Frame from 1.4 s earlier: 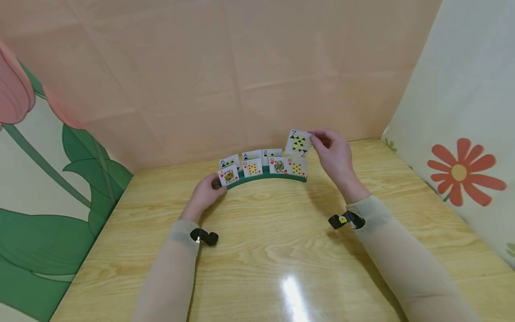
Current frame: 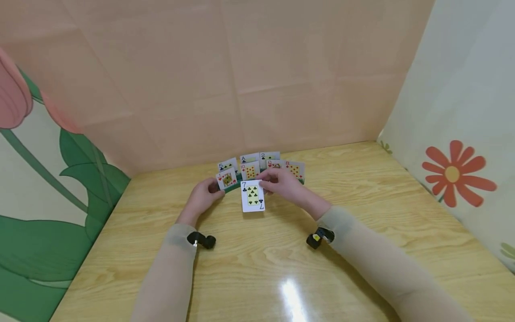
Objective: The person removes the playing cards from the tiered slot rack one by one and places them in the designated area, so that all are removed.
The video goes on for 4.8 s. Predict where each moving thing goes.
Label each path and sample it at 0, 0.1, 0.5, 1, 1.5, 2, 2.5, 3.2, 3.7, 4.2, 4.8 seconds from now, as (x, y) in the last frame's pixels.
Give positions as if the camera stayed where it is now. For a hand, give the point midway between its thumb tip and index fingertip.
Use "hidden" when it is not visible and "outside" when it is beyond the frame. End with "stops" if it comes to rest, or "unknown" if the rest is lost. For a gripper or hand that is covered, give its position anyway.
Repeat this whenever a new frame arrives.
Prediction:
seven of spades playing card: (253, 196) (250, 198) (244, 203) (241, 207) stops
right hand: (267, 183) (265, 185) (258, 191) (255, 195) stops

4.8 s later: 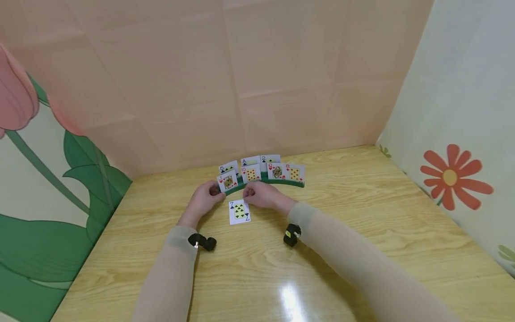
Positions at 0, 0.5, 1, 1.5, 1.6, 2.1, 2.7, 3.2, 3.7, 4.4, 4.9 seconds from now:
right hand: (253, 199) (258, 195) (271, 185) (288, 168) (292, 166) (306, 158) (311, 162) (310, 166) (311, 168) (312, 167) (314, 161)

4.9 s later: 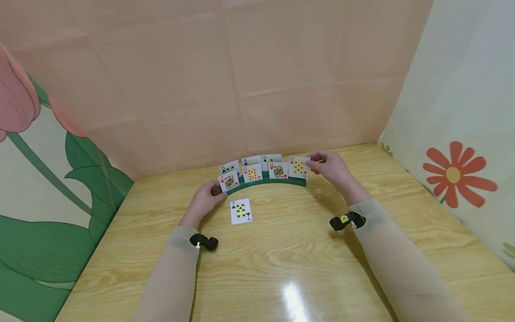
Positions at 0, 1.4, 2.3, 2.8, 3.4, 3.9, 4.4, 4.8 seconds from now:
eight of diamonds playing card: (299, 167) (279, 176) (252, 203) (247, 217) (243, 232) (245, 236) stops
right hand: (316, 160) (294, 163) (268, 190) (262, 204) (259, 217) (260, 221) (261, 224) (260, 226)

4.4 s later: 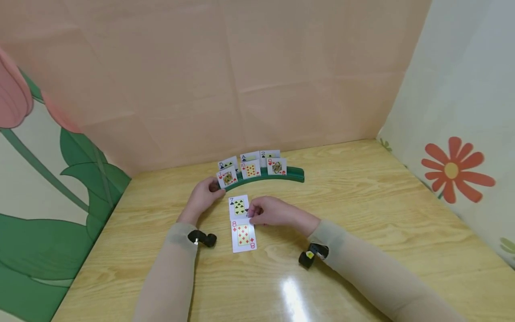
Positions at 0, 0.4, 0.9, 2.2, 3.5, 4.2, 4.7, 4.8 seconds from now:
right hand: (259, 221) (259, 222) (259, 223) (258, 223) (279, 166) (288, 148) stops

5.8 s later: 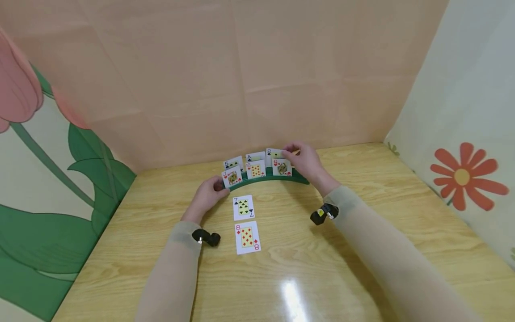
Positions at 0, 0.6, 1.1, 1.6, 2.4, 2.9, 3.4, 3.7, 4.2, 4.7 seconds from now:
two of spades playing card: (276, 156) (278, 150) (277, 151) (268, 164) (265, 191) (266, 197) (268, 201) stops
right hand: (293, 152) (297, 146) (298, 146) (287, 157) (280, 179) (280, 185) (281, 188) (282, 190) stops

